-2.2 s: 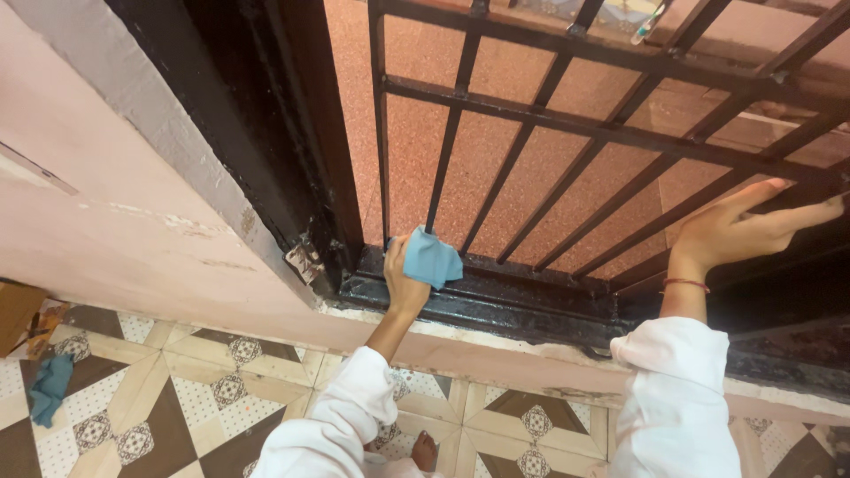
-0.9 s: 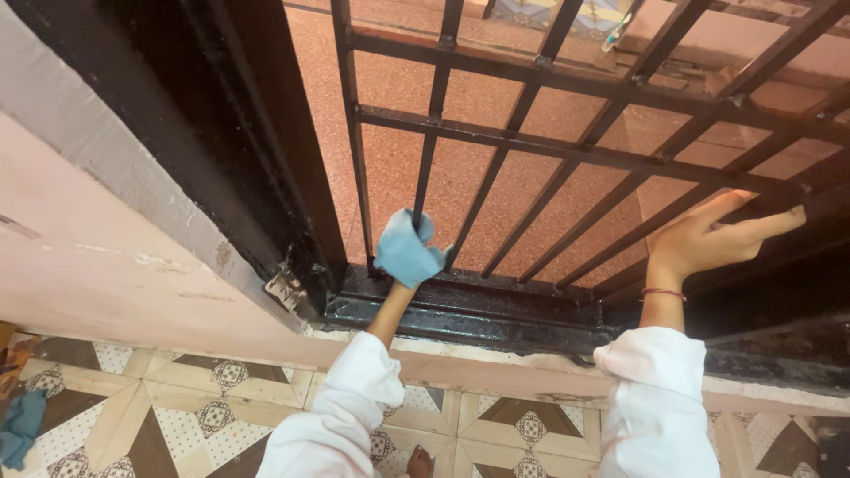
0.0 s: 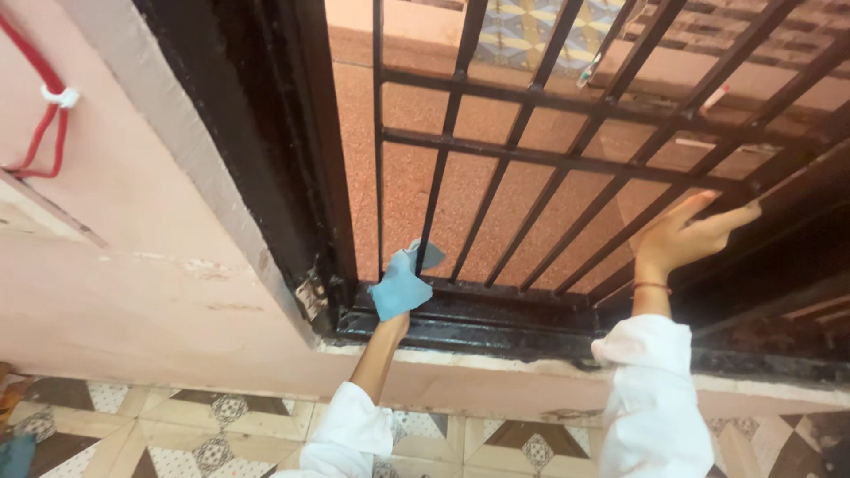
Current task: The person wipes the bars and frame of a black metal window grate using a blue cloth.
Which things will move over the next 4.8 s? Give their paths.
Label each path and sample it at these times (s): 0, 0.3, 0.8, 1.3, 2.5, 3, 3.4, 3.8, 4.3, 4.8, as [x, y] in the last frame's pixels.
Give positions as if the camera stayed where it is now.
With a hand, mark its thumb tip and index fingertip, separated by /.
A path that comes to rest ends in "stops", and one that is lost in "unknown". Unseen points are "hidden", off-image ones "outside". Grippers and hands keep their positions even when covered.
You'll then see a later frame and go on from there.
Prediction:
light blue cloth: [402, 285] [408, 317] [466, 382] [484, 377] [475, 229] [478, 232] [463, 281] [464, 277] [497, 188] [453, 262]
left hand: [432, 268]/[432, 255] [425, 318]/[430, 306] [478, 383]/[484, 378] [433, 299]/[432, 286] [450, 178]/[450, 168] [451, 178]/[450, 169] [448, 179]/[446, 171] stops
right hand: [714, 195]/[761, 192] [691, 202]/[745, 195] [519, 361]/[475, 347] [536, 376]/[517, 367] [540, 232]/[500, 211] [495, 230]/[490, 205] [471, 288]/[466, 260] [469, 285]/[468, 254] [496, 198]/[509, 164] [477, 271]/[475, 232]

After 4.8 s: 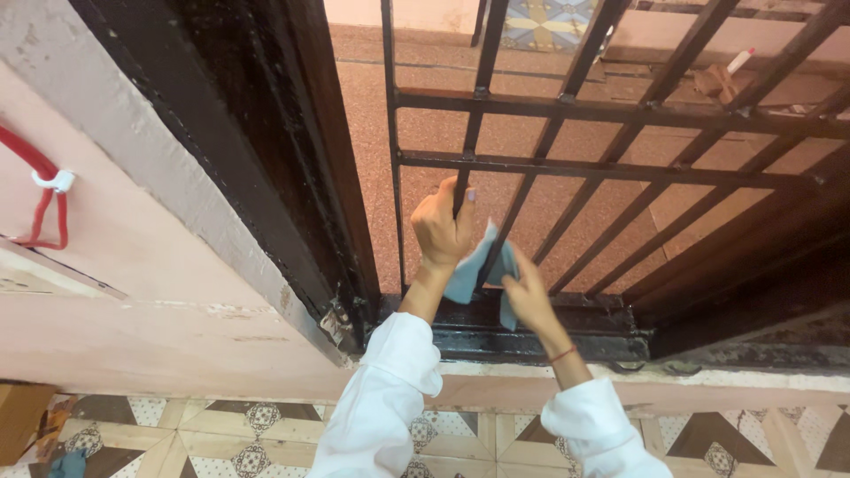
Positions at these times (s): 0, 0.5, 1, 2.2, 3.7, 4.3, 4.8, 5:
light blue cloth: [478, 271] [465, 285] [503, 240] [475, 283] [473, 280] [471, 291] [490, 242] [501, 206]
right hand: [504, 279]/[500, 238] [487, 308]/[493, 272] [510, 257]/[514, 204] [466, 321]/[486, 279] [466, 311]/[488, 259] [488, 300]/[487, 275] [505, 218]/[508, 206] [529, 178]/[525, 148]

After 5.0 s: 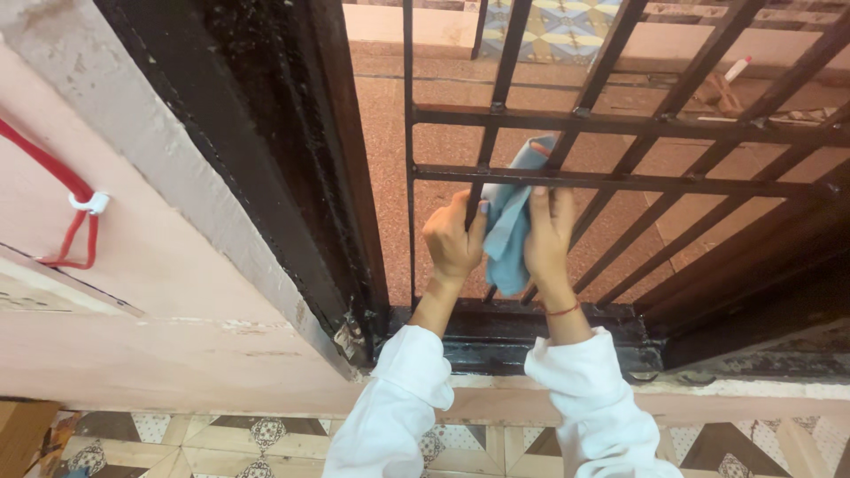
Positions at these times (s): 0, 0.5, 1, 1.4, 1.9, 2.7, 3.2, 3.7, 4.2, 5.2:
light blue cloth: [511, 219] [492, 275] [471, 306] [481, 286] [501, 220] [469, 304] [482, 307] [639, 286] [550, 231] [543, 235]
right hand: [540, 192]/[534, 162] [520, 247]/[505, 252] [487, 299]/[491, 285] [496, 262]/[501, 240] [521, 187]/[520, 175] [481, 281]/[484, 274] [513, 309]/[504, 300] [626, 333]/[628, 287] [591, 219]/[588, 198] [578, 208]/[581, 199]

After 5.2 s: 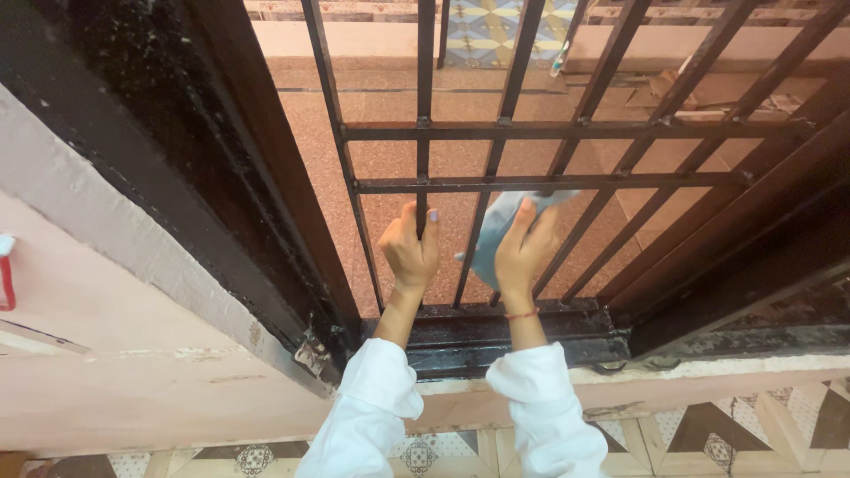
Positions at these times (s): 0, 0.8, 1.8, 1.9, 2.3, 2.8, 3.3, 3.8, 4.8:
light blue cloth: [499, 231] [498, 203] [482, 291] [480, 292] [491, 277] [503, 233] [482, 272] [479, 295] [570, 253]
left hand: [434, 209]/[427, 208] [434, 212]/[427, 211] [430, 209]/[413, 206] stops
right hand: [529, 202]/[533, 193] [531, 190]/[531, 190] [491, 284]/[492, 281] [488, 287]/[490, 287] [501, 256]/[502, 242] [516, 202]/[509, 193] [490, 261]/[485, 256] [499, 294]/[487, 298] [559, 256]/[561, 236]

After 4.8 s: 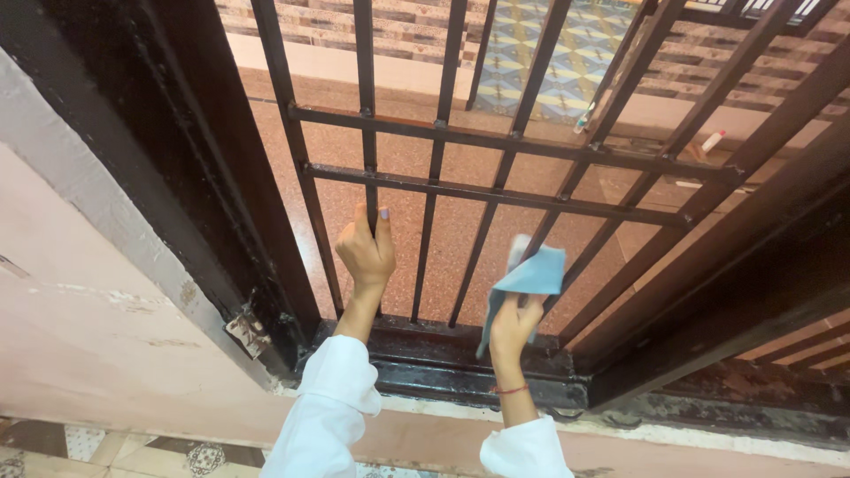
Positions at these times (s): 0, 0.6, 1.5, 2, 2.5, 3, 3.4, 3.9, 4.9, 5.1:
light blue cloth: [529, 279] [542, 231] [502, 313] [497, 319] [526, 261] [535, 244] [508, 289] [496, 319] [549, 332] [544, 358]
right hand: [516, 280]/[523, 262] [537, 231]/[557, 215] [496, 304]/[497, 295] [486, 316]/[484, 310] [520, 260]/[529, 247] [519, 242]/[525, 230] [507, 271]/[512, 260] [495, 312]/[493, 299] [548, 325]/[554, 308] [579, 359]/[569, 332]

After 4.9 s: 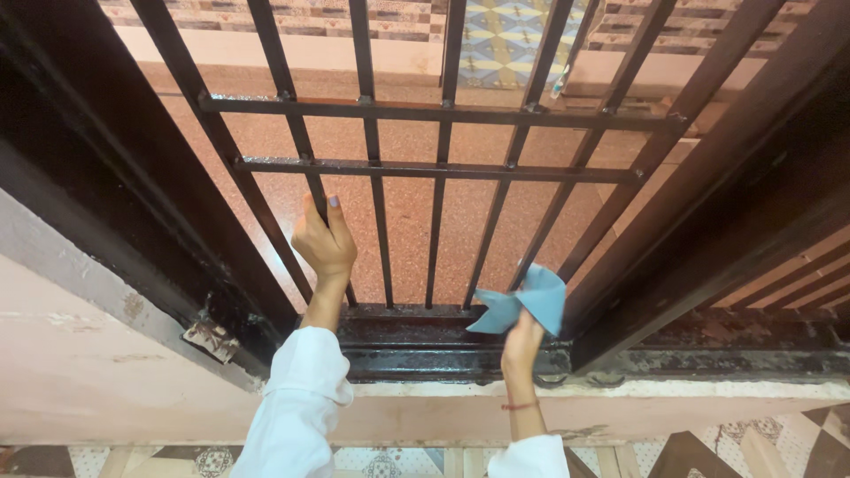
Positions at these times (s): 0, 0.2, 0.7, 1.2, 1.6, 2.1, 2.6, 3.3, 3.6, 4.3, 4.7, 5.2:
light blue cloth: [529, 303] [524, 329] [569, 273] [523, 303] [563, 198] [543, 251] [515, 303] [562, 201] [557, 198] [561, 196] [565, 208] [547, 228]
left hand: [332, 197]/[327, 199] [333, 198]/[325, 195] [332, 195]/[325, 192] [338, 197]/[330, 197] [337, 199]/[330, 199] [336, 199]/[332, 202] [338, 199]/[331, 201] [338, 201]/[328, 197] [345, 223]/[318, 208] outside outside unknown
right hand: [527, 296]/[532, 279] [558, 327]/[547, 301] [536, 275]/[551, 263] [502, 302]/[507, 289] [546, 208]/[569, 189] [527, 244]/[543, 227] [503, 292]/[502, 290] [546, 202]/[559, 189] [541, 193]/[549, 186] [538, 189]/[555, 186] [539, 208]/[572, 194] [524, 227]/[553, 208]

